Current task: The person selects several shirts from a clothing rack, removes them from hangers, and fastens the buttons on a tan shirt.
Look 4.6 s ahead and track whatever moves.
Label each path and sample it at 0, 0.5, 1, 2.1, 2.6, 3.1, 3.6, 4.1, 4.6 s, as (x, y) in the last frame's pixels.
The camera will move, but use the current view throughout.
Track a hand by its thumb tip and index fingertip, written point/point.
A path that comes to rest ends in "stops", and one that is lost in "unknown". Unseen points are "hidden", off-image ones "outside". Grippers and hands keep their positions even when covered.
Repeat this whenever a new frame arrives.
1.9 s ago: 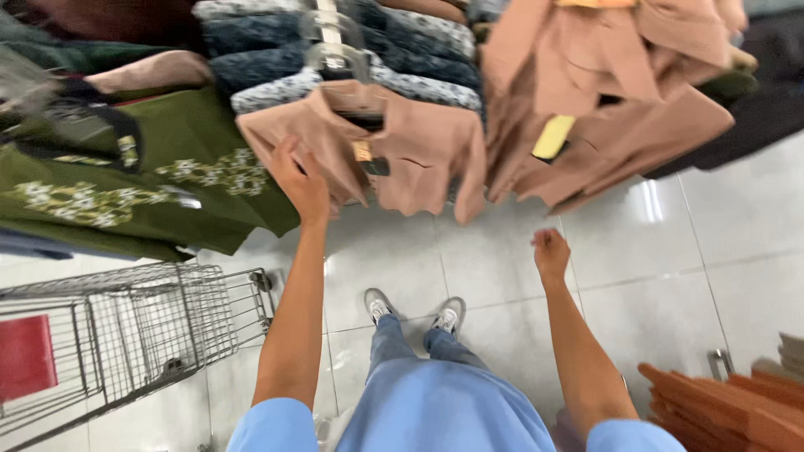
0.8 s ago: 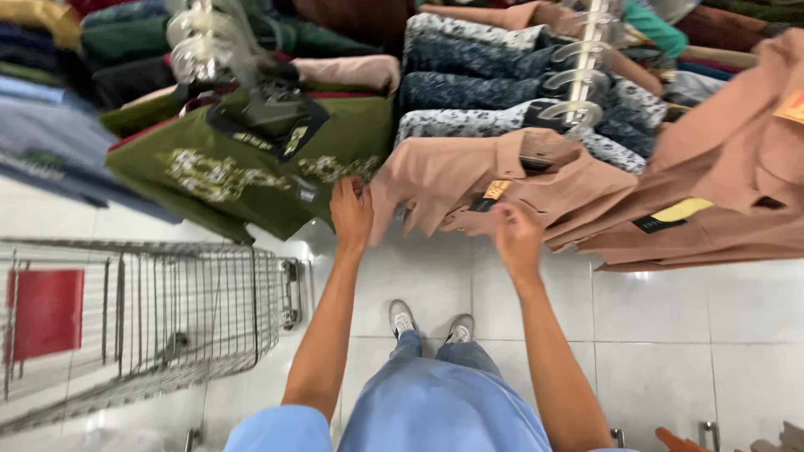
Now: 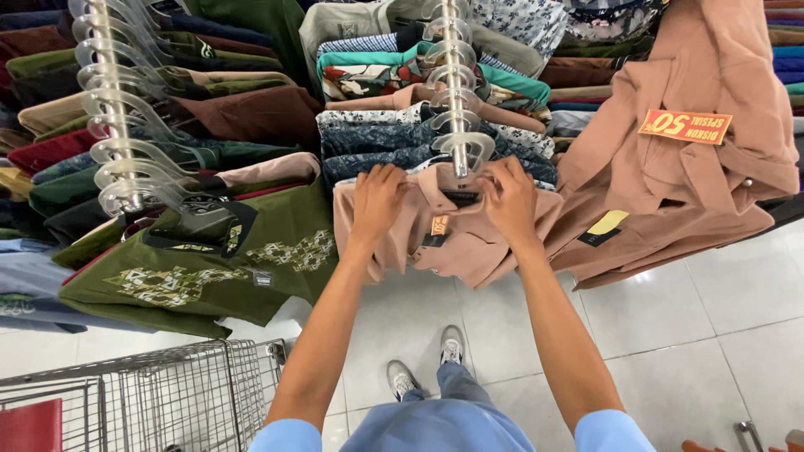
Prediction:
clear plastic hanger: hidden hidden hidden outside outside outside outside outside (691, 88)
left hand: (414, 188)/(403, 182) (406, 175)/(401, 171) (426, 172)/(417, 156) (429, 46)/(423, 48) outside outside outside outside (580, 89)/(585, 39)
right hand: (474, 174)/(482, 173) (466, 166)/(474, 167) (460, 171)/(472, 168) (511, 73)/(514, 70) (482, 2)/outside outside outside outside (780, 136)/(786, 133)

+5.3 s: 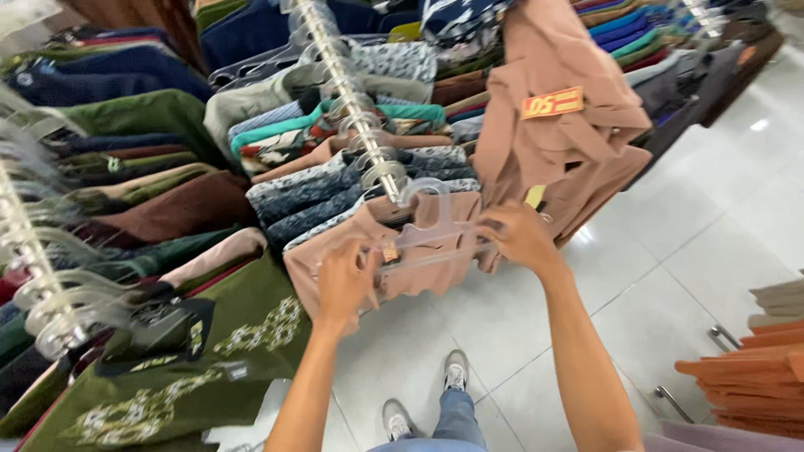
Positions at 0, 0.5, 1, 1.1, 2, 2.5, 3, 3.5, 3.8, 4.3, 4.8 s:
tan button-up shirt: (559, 100) (559, 100) (537, 114) (533, 113) (654, 290) (586, 387) (592, 368) (562, 335) (525, 332) (442, 329) (407, 317)
clear plastic hanger: (430, 239) (393, 237) (401, 231) stops
left hand: (377, 250)/(373, 250) (349, 253)/(337, 234) (516, 151)/(509, 140) (539, 129)/(514, 106) (659, 313)/(639, 270) (648, 373)/(645, 339) (672, 326)/(658, 326) (555, 296)/(557, 283) (503, 312)/(496, 320) (425, 319)/(417, 330) (378, 309)/(381, 316)
right hand: (474, 228)/(476, 226) (440, 227)/(436, 209) (583, 123)/(607, 84) (596, 118)/(605, 94) (773, 299)/(791, 294) (669, 400)/(678, 379) (654, 390)/(671, 372) (656, 352)/(665, 348) (606, 314)/(602, 297) (503, 296)/(491, 282) (450, 291)/(446, 285)

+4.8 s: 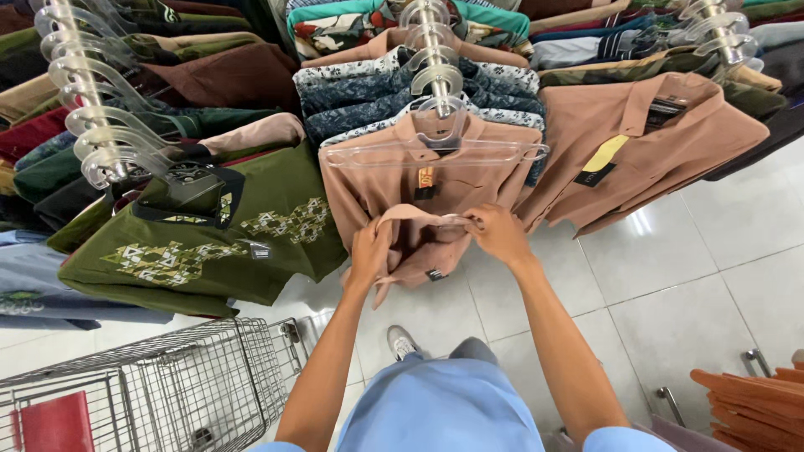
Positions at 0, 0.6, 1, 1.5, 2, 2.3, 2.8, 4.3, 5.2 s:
tan button-up shirt: (421, 245) (405, 236) (401, 239) (402, 230) (392, 211) (383, 216) (410, 222) (429, 203) (444, 198)
clear plastic hanger: (436, 151) (436, 157) (482, 164) (494, 187) (448, 197) (439, 199) (437, 175) (404, 166) (446, 136)
left hand: (389, 224)/(391, 233) (393, 198)/(394, 213) (374, 197)/(381, 205) (397, 180)/(392, 181) (434, 213)/(426, 202) (465, 233)/(440, 212) (390, 198)/(395, 181) (374, 199)/(376, 183) (371, 182)/(365, 169)
right hand: (466, 225)/(464, 219) (449, 153)/(466, 137) (505, 167)/(534, 165) (506, 192)/(518, 188) (438, 211)/(447, 209) (428, 219)/(436, 213) (446, 188)/(448, 170) (492, 180)/(489, 150) (508, 153)/(495, 138)

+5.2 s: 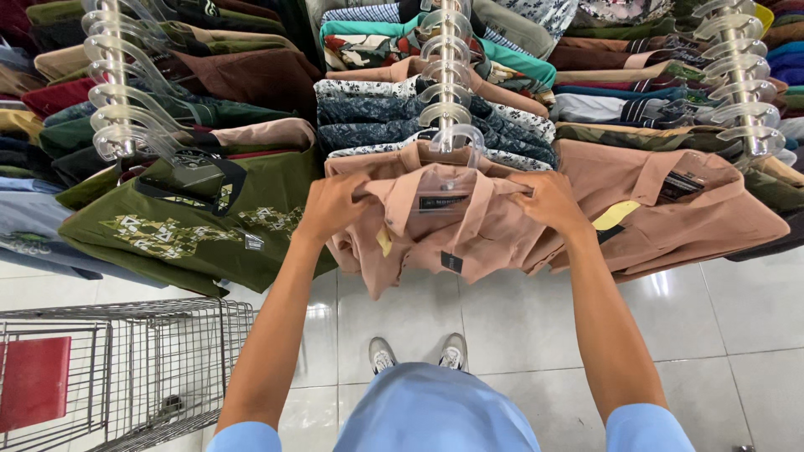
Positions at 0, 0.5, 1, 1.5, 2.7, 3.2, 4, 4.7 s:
left hand: (369, 199)/(366, 185) (362, 196)/(347, 174) (422, 236)/(406, 230) (418, 238)/(402, 228) (418, 249)/(419, 245) (420, 251)/(420, 247) (421, 249)/(423, 246) (415, 246)/(416, 242)
right hand: (513, 197)/(504, 178) (492, 197)/(509, 168) (434, 250)/(438, 248) (432, 231)/(443, 230) (426, 252)/(427, 247) (424, 258)/(431, 249) (425, 258)/(438, 242) (425, 253)/(436, 238)

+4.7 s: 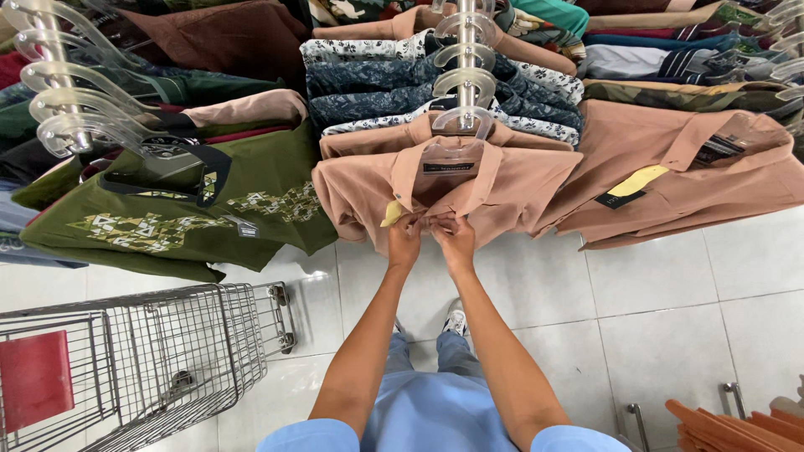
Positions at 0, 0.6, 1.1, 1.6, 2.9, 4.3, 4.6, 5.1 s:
right hand: (431, 225)/(442, 209) (429, 225)/(430, 218) (427, 227)/(430, 219) (430, 225)/(434, 221) (436, 226)/(434, 226) (436, 204)/(447, 193) (431, 212)/(440, 202) (433, 212)/(436, 206)

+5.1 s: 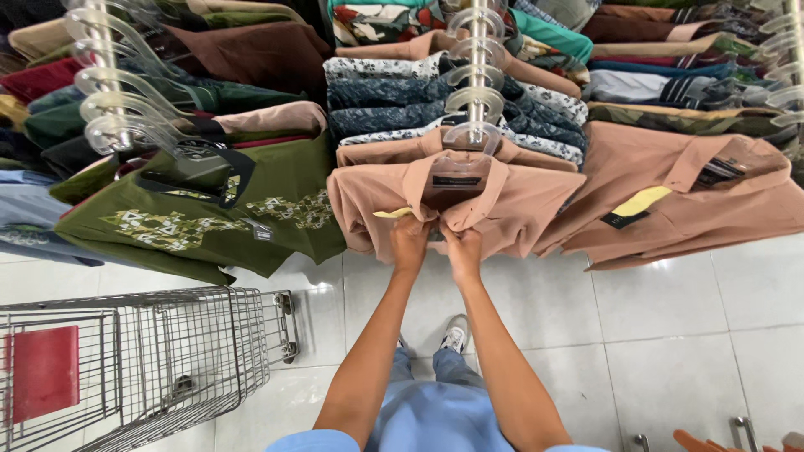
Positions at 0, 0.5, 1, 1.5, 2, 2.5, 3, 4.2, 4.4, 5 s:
right hand: (442, 222)/(445, 216) (447, 231)/(446, 231) (440, 230)/(443, 226) (442, 225)/(441, 222) (441, 227)/(459, 207) (442, 218)/(451, 211) (447, 218)/(450, 219) (442, 219)/(442, 212) (442, 216)/(444, 210) (444, 209)/(446, 205)

